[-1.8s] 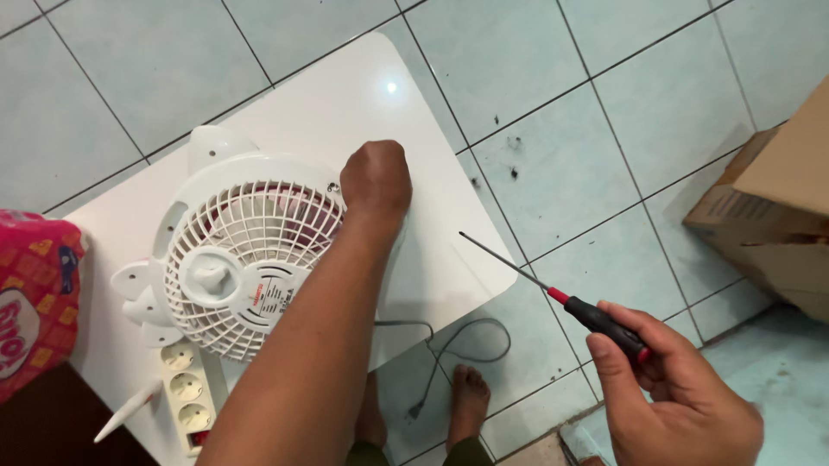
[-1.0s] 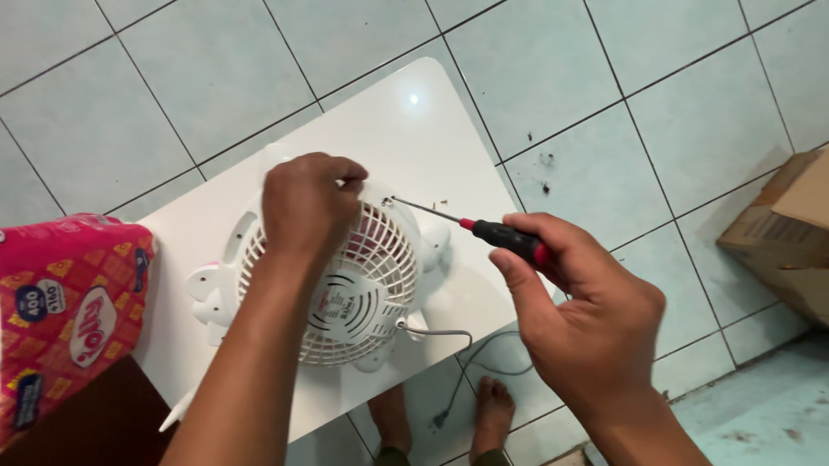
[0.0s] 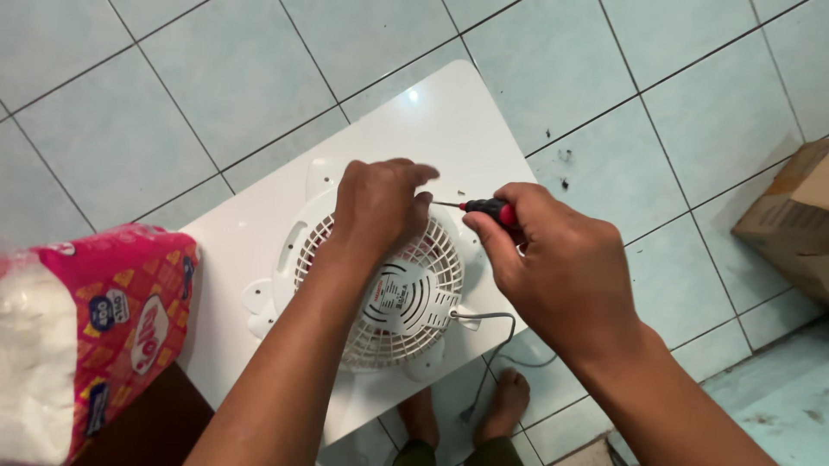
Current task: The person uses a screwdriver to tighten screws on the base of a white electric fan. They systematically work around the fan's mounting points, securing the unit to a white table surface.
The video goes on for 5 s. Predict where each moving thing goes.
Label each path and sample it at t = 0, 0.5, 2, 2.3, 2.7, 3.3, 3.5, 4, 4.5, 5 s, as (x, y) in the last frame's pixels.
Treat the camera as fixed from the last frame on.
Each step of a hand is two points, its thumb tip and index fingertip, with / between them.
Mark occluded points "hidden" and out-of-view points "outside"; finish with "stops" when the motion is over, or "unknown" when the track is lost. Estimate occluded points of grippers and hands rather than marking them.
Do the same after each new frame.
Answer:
red and black screwdriver: (471, 207) (461, 204) (464, 204) (465, 205) (434, 207) (469, 224) (442, 227) (449, 224) (460, 221) (459, 215)
left hand: (426, 201)/(433, 177) (415, 215)/(403, 185) (443, 343)/(343, 283) (444, 344)/(369, 281) stops
right hand: (473, 222)/(499, 205) (459, 215)/(489, 207) (469, 210)/(492, 209) (473, 210)/(499, 215) (482, 220)/(449, 202) (484, 241)/(484, 236) (460, 267)/(463, 236) (461, 238)/(469, 227) (490, 229)/(474, 213) (499, 218)/(473, 210)

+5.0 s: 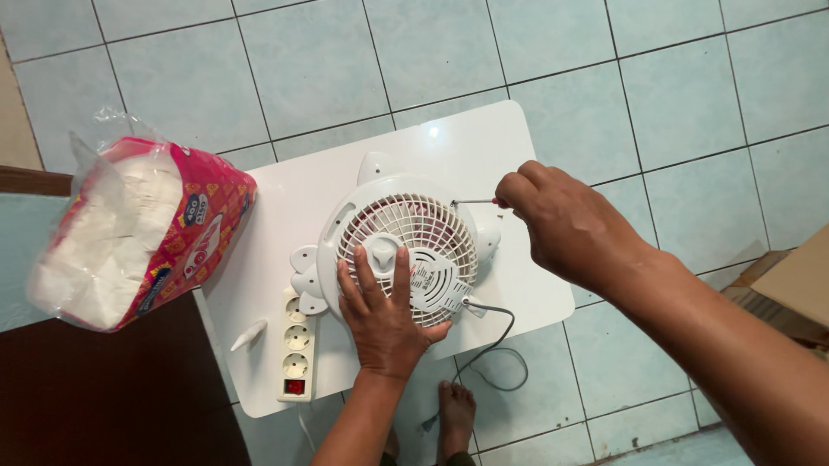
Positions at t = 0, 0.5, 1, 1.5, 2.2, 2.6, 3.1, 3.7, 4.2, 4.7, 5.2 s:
red and black screwdriver: (495, 201) (484, 200) (475, 204) (492, 197) (496, 198) (501, 200) (498, 198) (500, 193) (544, 197) (585, 222) (612, 223)
small metal screw: (455, 202) (455, 202) (456, 202) (454, 202) (454, 202) (455, 200) (456, 201) (457, 201) (473, 201) (508, 212) hidden
left hand: (446, 323)/(401, 250) (447, 321)/(402, 250) (447, 323)/(403, 249) (445, 322)/(401, 250) (446, 321)/(402, 250) (447, 322)/(402, 249) (448, 321)/(401, 249) (448, 321)/(402, 249) (448, 321)/(403, 250) (464, 307)/(408, 236) (502, 218)/(515, 214)
right hand: (526, 209)/(507, 199) (518, 208)/(494, 199) (499, 216)/(482, 203) (488, 226)/(479, 168) (499, 198)/(500, 180) (513, 199)/(512, 197) (508, 205)/(500, 192) (521, 200)/(510, 189) (568, 201)/(565, 184) (606, 232)/(610, 216) (639, 236)/(643, 223)

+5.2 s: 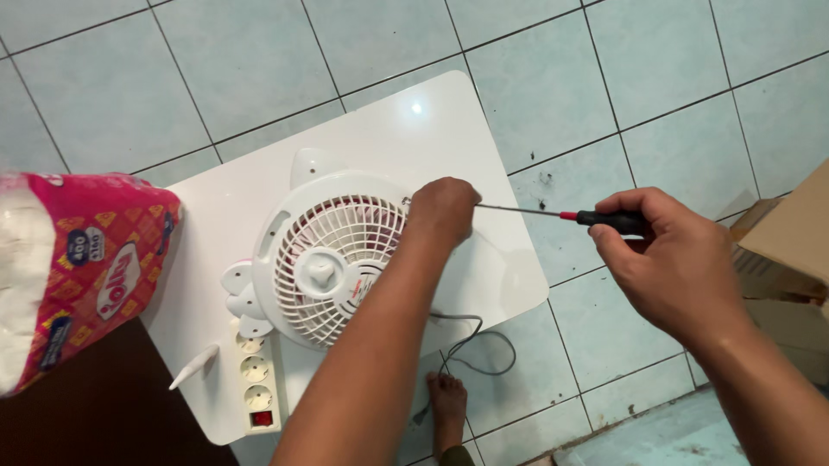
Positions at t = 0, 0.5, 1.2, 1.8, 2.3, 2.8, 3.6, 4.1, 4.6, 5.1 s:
red and black screwdriver: (569, 215) (586, 229) (596, 273) (523, 275) (510, 325) (456, 465) (426, 418) (422, 417) (398, 410) (385, 408)
left hand: (459, 211)/(474, 204) (451, 188)/(445, 195) (221, 246)/(180, 231) (255, 266)/(254, 266) (245, 246)/(235, 237) (331, 367)/(325, 360) (368, 341)/(354, 325) stops
right hand: (599, 229)/(604, 212) (613, 242)/(619, 228) (632, 285)/(637, 283) (524, 313)/(509, 305) (506, 377)/(506, 352) outside/(471, 451) (432, 444)/(443, 422) (427, 446)/(440, 428) (401, 421)/(420, 421) (386, 419)/(403, 418)

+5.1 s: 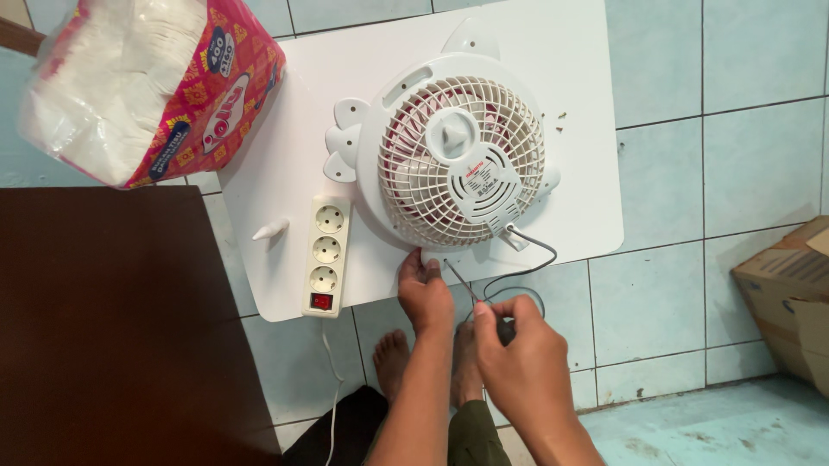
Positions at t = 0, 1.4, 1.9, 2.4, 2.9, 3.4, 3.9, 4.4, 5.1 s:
red and black screwdriver: (477, 302) (465, 287) (469, 303) (467, 304) (467, 302) (468, 304) (468, 302) (471, 304) (477, 297)
left hand: (432, 260)/(420, 248) (433, 262)/(422, 249) (456, 284)/(458, 268) (456, 280)/(458, 272) (456, 277)/(454, 272) (456, 276)/(452, 276) (454, 280)/(455, 274) (462, 296)/(459, 288) (460, 286)/(467, 286)
right hand: (479, 310)/(492, 316) (493, 331)/(488, 316) (463, 329)/(490, 314) (464, 338)/(496, 334) (476, 340)/(480, 331) (467, 343)/(500, 338) (475, 337)/(484, 318) (467, 339)/(485, 316) (488, 342)/(493, 314)

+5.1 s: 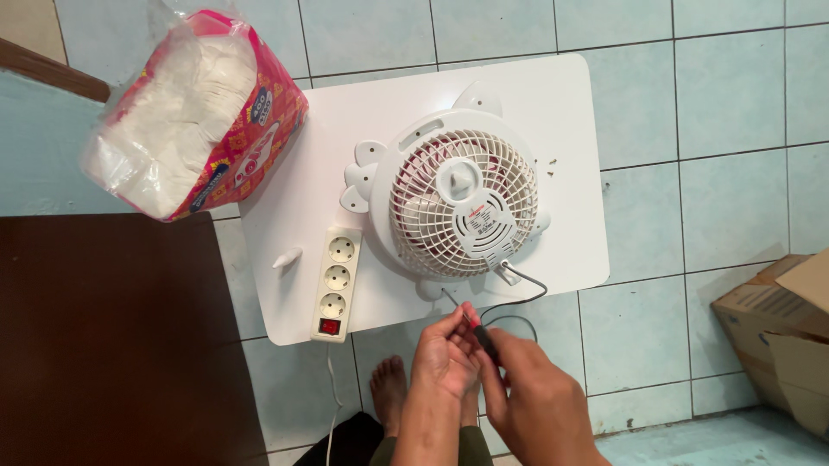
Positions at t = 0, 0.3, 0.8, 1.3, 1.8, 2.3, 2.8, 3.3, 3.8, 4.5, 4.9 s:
red and black screwdriver: (474, 321) (474, 329) (480, 329) (484, 336) (505, 366) (646, 380) (632, 379) (665, 337) (533, 347) (436, 306) (425, 299)
small metal screw: (443, 290) (443, 290) (442, 289) (443, 289) hidden hidden hidden (560, 156) (560, 156) hidden hidden
left hand: (457, 310)/(463, 311) (458, 305)/(466, 307) (454, 308)/(463, 304) (436, 313)/(451, 309) (434, 290)/(437, 288) (582, 219)/(574, 216) (547, 159)/(548, 164) (507, 126)/(504, 124) (385, 292)/(380, 285) (401, 265)/(386, 243) (400, 265)/(389, 245)
right hand: (486, 362)/(490, 336) (480, 357)/(499, 331) (491, 364)/(492, 334) (498, 372)/(497, 344) (530, 416)/(532, 384) (678, 429)/(692, 406) (652, 421)/(674, 403) (695, 382)/(711, 362) (562, 384)/(578, 351) (448, 339)/(462, 310) (431, 328)/(449, 305)

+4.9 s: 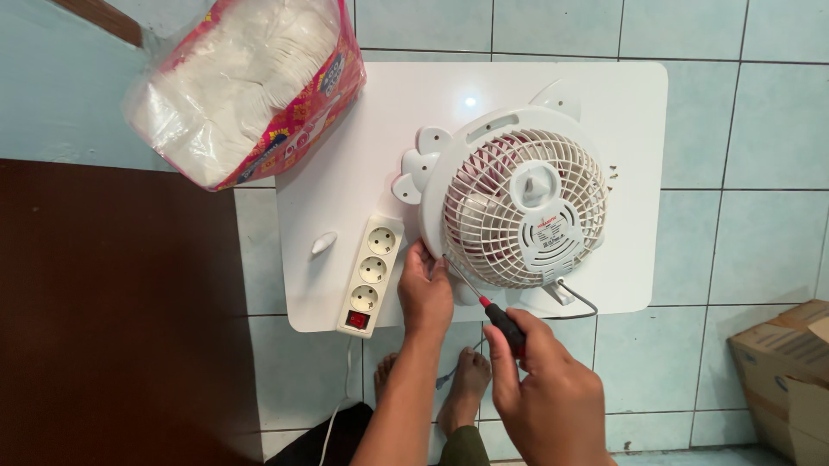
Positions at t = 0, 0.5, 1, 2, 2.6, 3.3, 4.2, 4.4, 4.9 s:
left hand: (441, 259)/(431, 236) (440, 258)/(430, 237) (452, 271)/(446, 247) (448, 271)/(452, 257) (437, 260)/(433, 240) (442, 257)/(443, 240) (451, 265)/(455, 271) (428, 251)/(433, 245) (433, 247)/(448, 238)
right hand: (489, 334)/(511, 312) (520, 349)/(491, 306) (493, 355)/(482, 306) (482, 338)/(504, 312) (482, 337)/(497, 309) (497, 346)/(488, 304) (496, 345)/(525, 344) (499, 345)/(525, 339) (497, 328)/(507, 307)

